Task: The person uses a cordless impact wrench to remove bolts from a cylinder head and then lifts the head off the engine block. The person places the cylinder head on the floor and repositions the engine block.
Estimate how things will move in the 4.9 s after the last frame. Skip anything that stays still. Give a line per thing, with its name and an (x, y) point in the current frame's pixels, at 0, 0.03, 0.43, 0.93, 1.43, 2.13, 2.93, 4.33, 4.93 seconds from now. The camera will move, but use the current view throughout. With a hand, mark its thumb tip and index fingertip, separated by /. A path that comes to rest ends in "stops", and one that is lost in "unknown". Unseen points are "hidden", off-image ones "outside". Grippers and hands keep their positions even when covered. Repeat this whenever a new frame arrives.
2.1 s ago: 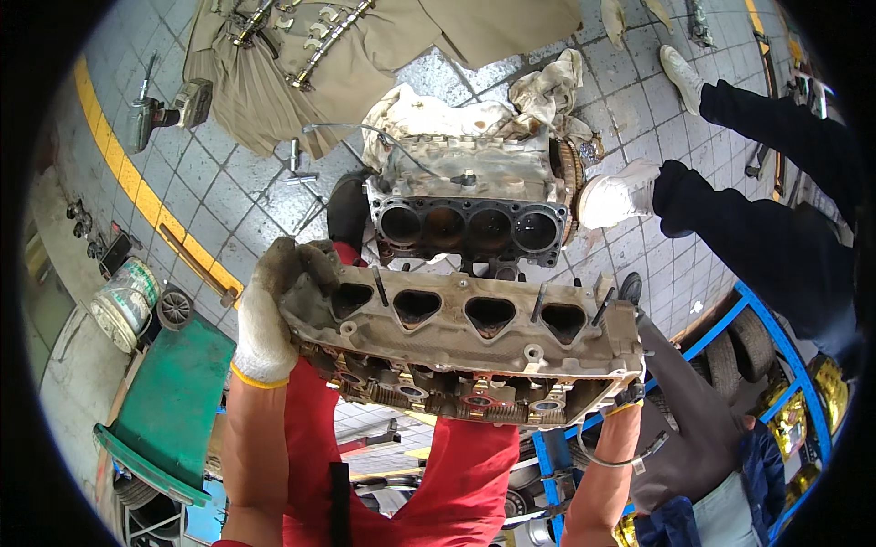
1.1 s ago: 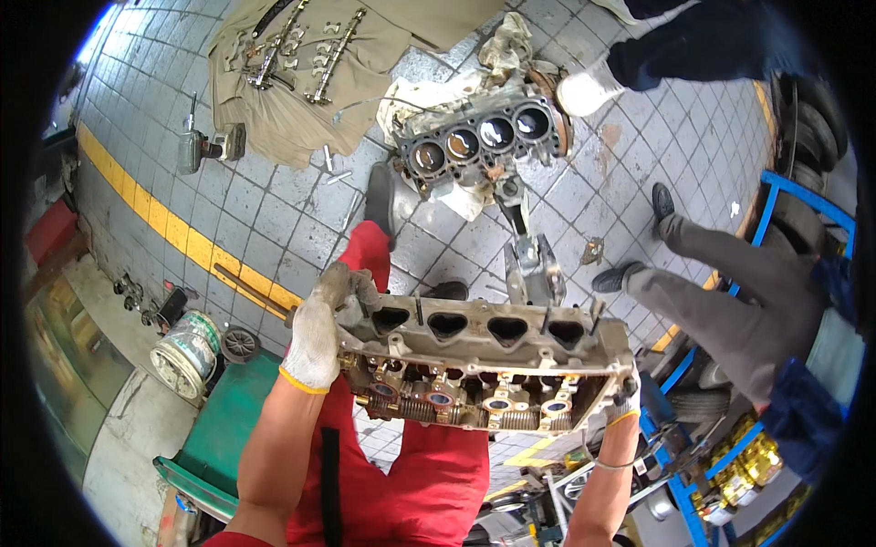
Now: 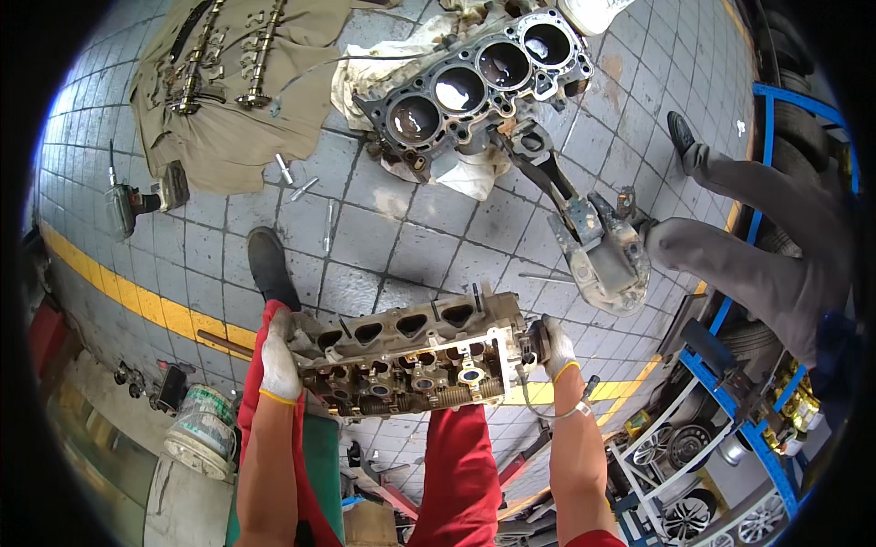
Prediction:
aluminium cylinder head: (411, 358) (411, 353) (420, 331) (425, 321) (429, 311) (429, 301) (433, 291) stops
left hand: (280, 312)/(298, 318) (282, 310)/(300, 316) (302, 289)/(317, 294) (313, 280)/(329, 285) (322, 266)/(339, 272) (336, 256)/(348, 256) (306, 237)/(314, 241) (311, 295)/(310, 288) (344, 254)/(338, 237)
right hand: (544, 317)/(535, 324) (544, 314)/(534, 320) (543, 293)/(537, 301) (543, 287)/(535, 293) (545, 278)/(534, 283) (543, 272)/(525, 275) (570, 305)/(555, 315) (426, 367)/(409, 368) (442, 358)/(432, 352)

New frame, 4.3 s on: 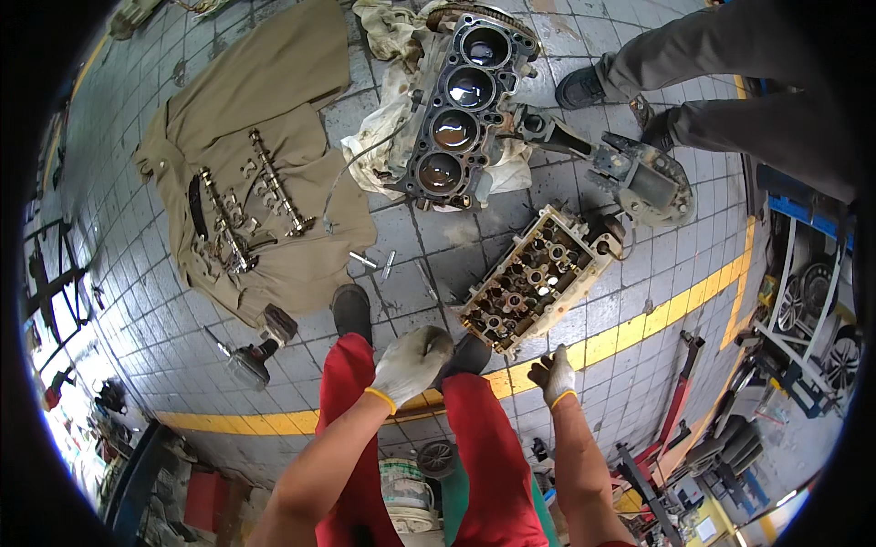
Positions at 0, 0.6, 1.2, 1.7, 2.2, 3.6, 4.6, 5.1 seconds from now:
left hand: (443, 345)/(439, 340) (448, 296)/(435, 285) (452, 302)/(437, 299) (451, 309)/(434, 315) (448, 312)/(438, 308) (462, 301)/(455, 312) (471, 284)/(456, 283) (393, 213)/(389, 201)
right hand: (562, 345)/(549, 353) (571, 330)/(561, 329) (562, 335)/(549, 330) (558, 340)/(549, 331) (556, 334)/(552, 331) (571, 337)/(558, 327) (587, 335)/(573, 325) (519, 267)/(527, 253)

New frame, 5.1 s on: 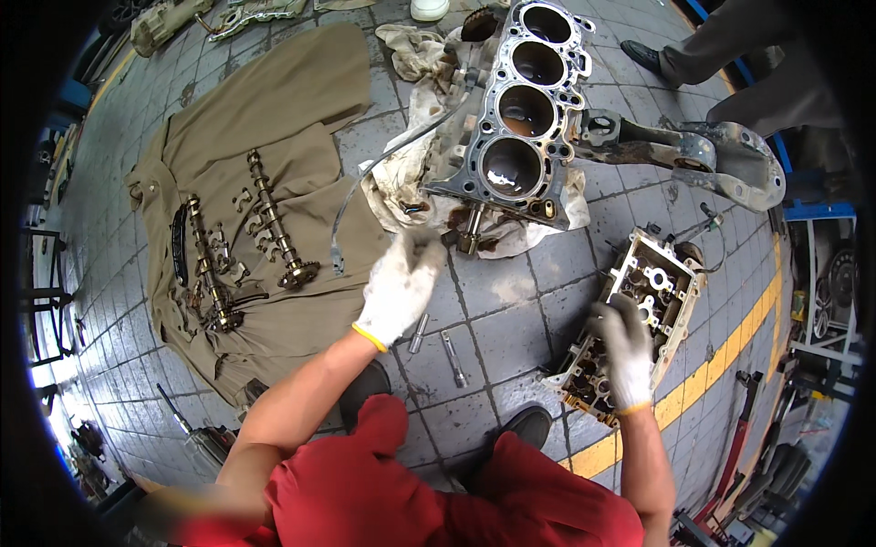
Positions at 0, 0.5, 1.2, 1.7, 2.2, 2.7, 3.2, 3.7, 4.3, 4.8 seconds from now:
left hand: (438, 248)/(429, 237) (446, 228)/(446, 219) (408, 222)/(413, 216) (432, 252)/(434, 247) (430, 267)/(433, 260) (431, 271)/(434, 265) (438, 273)/(438, 269) stops
right hand: (610, 312)/(610, 297) (503, 269)/(525, 264) (459, 250)/(477, 252) (459, 249)/(467, 245) (468, 247)/(484, 237) (468, 246)/(478, 236) stops

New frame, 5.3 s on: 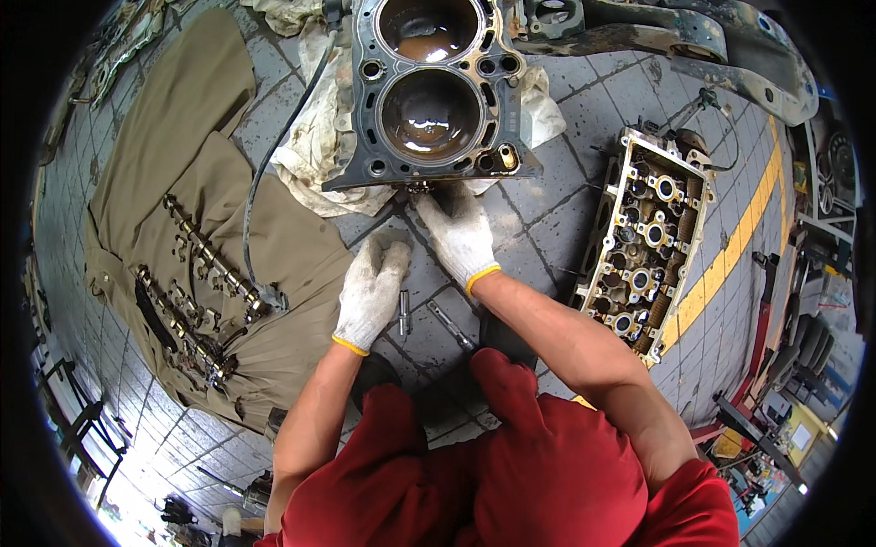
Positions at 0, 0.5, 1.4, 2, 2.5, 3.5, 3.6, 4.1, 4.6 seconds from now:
left hand: (400, 249)/(403, 239) (399, 248)/(403, 239) (396, 246)/(400, 239) (398, 248)/(400, 239) (398, 248)/(401, 239) (397, 247)/(400, 240) (405, 248)/(409, 240) (380, 244)/(360, 212) (350, 255)/(332, 199)
right hand: (420, 199)/(425, 179) (420, 202)/(423, 182) (420, 200)/(420, 183) (422, 200)/(423, 181) (424, 186)/(420, 183) (394, 182)/(412, 175) (404, 179)/(408, 156) (404, 183)/(409, 167) (406, 186)/(407, 170)

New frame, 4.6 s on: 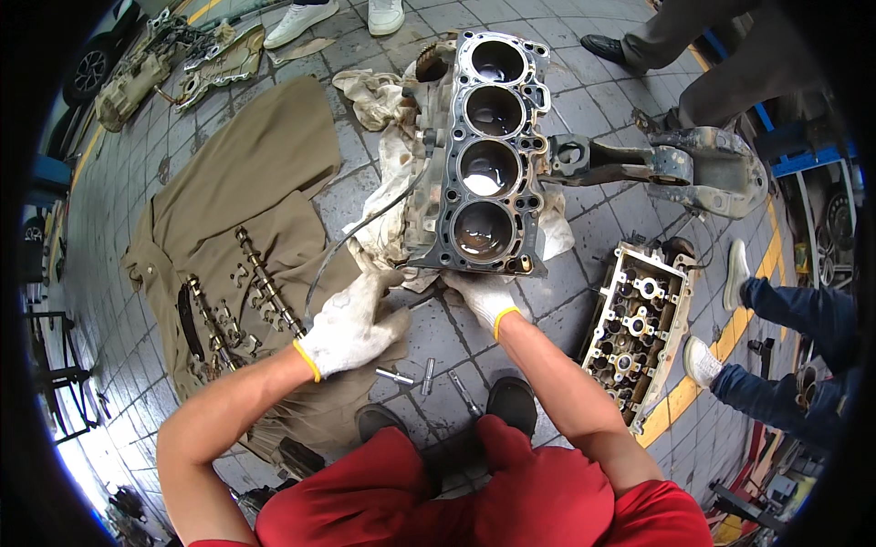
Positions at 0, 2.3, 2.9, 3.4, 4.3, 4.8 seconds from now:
four-cylinder engine block with mount bracket: (482, 150) (485, 198) (466, 208) (493, 162) (498, 132) (499, 88)
left hand: (403, 317)/(394, 275) (393, 229)/(390, 237) (375, 277)/(376, 282) (365, 235)/(377, 244) (360, 153)/(371, 144) (363, 120)/(353, 89)
right hand: (443, 277)/(445, 264) (503, 312)/(521, 283) (512, 358)/(541, 323) (557, 309)/(550, 267) (654, 103)/(607, 150) (639, 45)/(602, 75)

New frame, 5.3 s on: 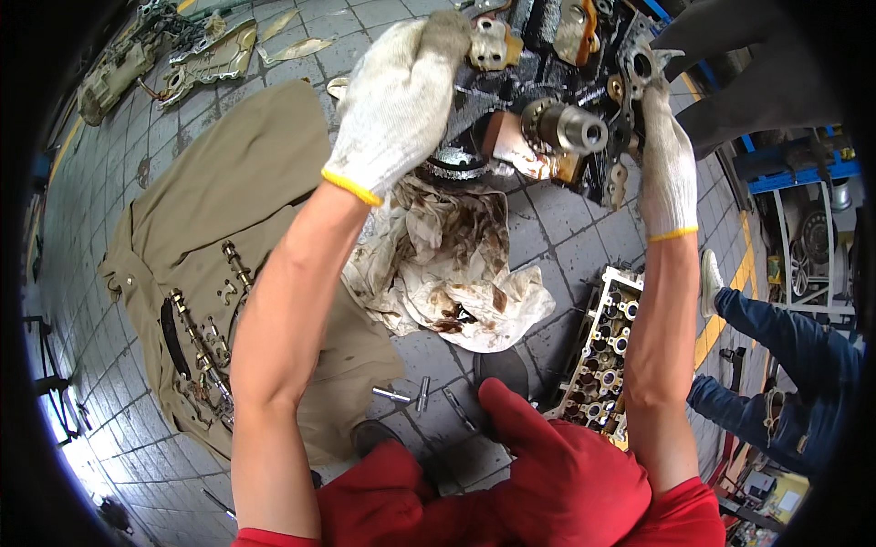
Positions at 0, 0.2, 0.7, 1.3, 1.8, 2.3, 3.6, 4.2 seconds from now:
four-cylinder engine block with mount bracket: (537, 89) (528, 80) (515, 76) (487, 61) (477, 57) (482, 29) (468, 54) (470, 76)
left hand: (440, 47)/(450, 32) (439, 21)/(449, 21) outside/(433, 5) outside outside outside (385, 83)/(352, 94) (360, 118)/(381, 135)
right hand: (654, 86)/(629, 95) (628, 61)/(599, 71) (635, 19)/(595, 14) outside outside outside/(551, 19) (543, 38)/(542, 51) (569, 54)/(567, 62)

